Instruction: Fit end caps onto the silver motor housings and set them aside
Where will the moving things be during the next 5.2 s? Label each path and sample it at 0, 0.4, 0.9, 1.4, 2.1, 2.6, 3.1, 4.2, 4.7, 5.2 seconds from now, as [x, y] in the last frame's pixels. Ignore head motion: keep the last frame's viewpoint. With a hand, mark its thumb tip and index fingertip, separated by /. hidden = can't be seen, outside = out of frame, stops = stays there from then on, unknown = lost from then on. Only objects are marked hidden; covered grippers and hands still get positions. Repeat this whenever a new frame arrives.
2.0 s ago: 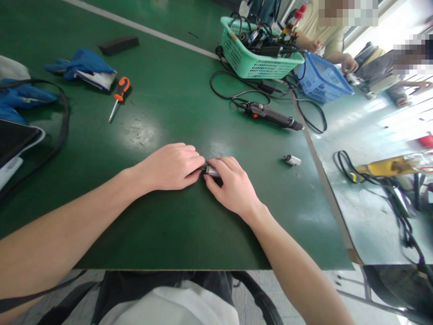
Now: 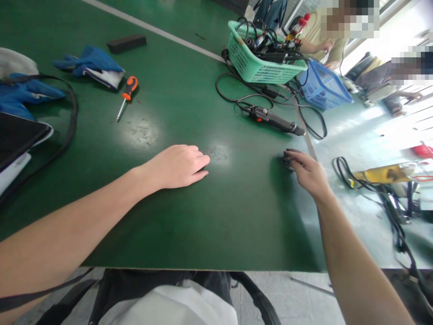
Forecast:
long silver motor housing: [290, 154] [242, 148] [216, 154] stops
short silver motor with dark end: [289, 163] [239, 158] [215, 166] [217, 165] [217, 177] [219, 176] stops
left hand: [205, 171]/[197, 170] [204, 171]/[197, 170] [201, 165]/[195, 165] [201, 161]/[209, 153] [201, 160]/[209, 152] [203, 176]/[200, 172] [205, 175]/[199, 174] stops
right hand: [292, 160]/[283, 153] [244, 158]/[233, 150] [227, 161]/[214, 149] [220, 171]/[214, 163] [217, 182]/[213, 175] [218, 181]/[215, 175] [212, 181]/[211, 171] [215, 179]/[211, 171] stops

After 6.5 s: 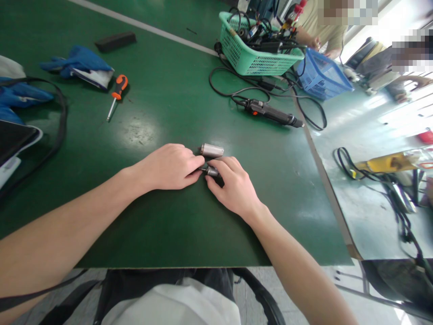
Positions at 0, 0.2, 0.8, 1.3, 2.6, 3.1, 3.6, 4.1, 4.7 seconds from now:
long silver motor housing: [212, 151] [212, 151] [212, 151] [212, 151] [212, 167] stops
short silver motor with dark end: [212, 171] [210, 174] [292, 160] hidden [297, 164] stops
left hand: [200, 170]/[193, 169] [201, 172]/[194, 169] [201, 173]/[192, 169] [197, 161]/[198, 150] [200, 167]/[196, 163] [199, 167]/[196, 163] [199, 167]/[193, 165] stops
right hand: [211, 175]/[205, 166] [210, 178]/[202, 171] [289, 162]/[283, 158] [292, 157]/[293, 144] [208, 173]/[203, 164] stops

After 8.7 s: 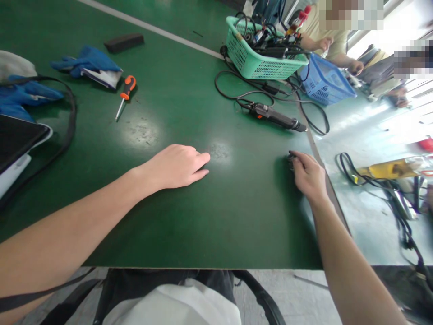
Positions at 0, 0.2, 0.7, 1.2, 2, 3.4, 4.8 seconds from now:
long silver motor housing: [294, 157] [262, 152] [241, 149] [213, 146] stops
short silver motor with dark end: [293, 166] [261, 161] [241, 160] [211, 158] [214, 174] [218, 171] [218, 172]
left hand: [204, 170]/[198, 166] [204, 170]/[198, 167] [199, 162]/[193, 163] [194, 155]/[201, 145] [197, 154]/[204, 145] [205, 172]/[199, 170] [205, 171]/[199, 169]
right hand: [295, 159]/[289, 152] [266, 154]/[257, 148] [207, 150]/[195, 143] [212, 163]/[210, 155] [214, 179]/[208, 174] [212, 176]/[210, 169] [213, 177]/[210, 169]

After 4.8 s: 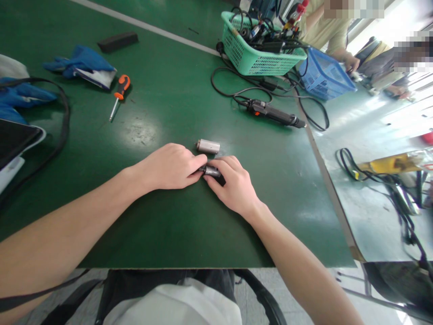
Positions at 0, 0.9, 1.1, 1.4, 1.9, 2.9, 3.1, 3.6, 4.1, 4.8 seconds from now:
long silver motor housing: [208, 146] [208, 146] [208, 146] [208, 146] [208, 146] [208, 146] [208, 146] [209, 149] [207, 162] [208, 160]
short silver motor with dark end: [212, 171] [213, 170] [214, 170] [214, 170] [214, 170] [232, 158] [289, 155] [298, 157] [266, 138] [254, 115]
left hand: [200, 170]/[194, 168] [199, 169]/[194, 167] [199, 169]/[194, 167] [198, 169]/[193, 167] [199, 169]/[193, 167] [203, 173]/[193, 165] [201, 169]/[193, 165] [196, 155]/[199, 144] [194, 158]/[195, 156] [194, 158]/[196, 156]
right hand: [208, 175]/[205, 168] [210, 174]/[208, 168] [211, 174]/[208, 168] [211, 174]/[209, 168] [211, 174]/[208, 168] [241, 165]/[228, 157] [284, 159]/[274, 151] [291, 159]/[290, 149] [258, 152]/[255, 144] [253, 122]/[253, 112]

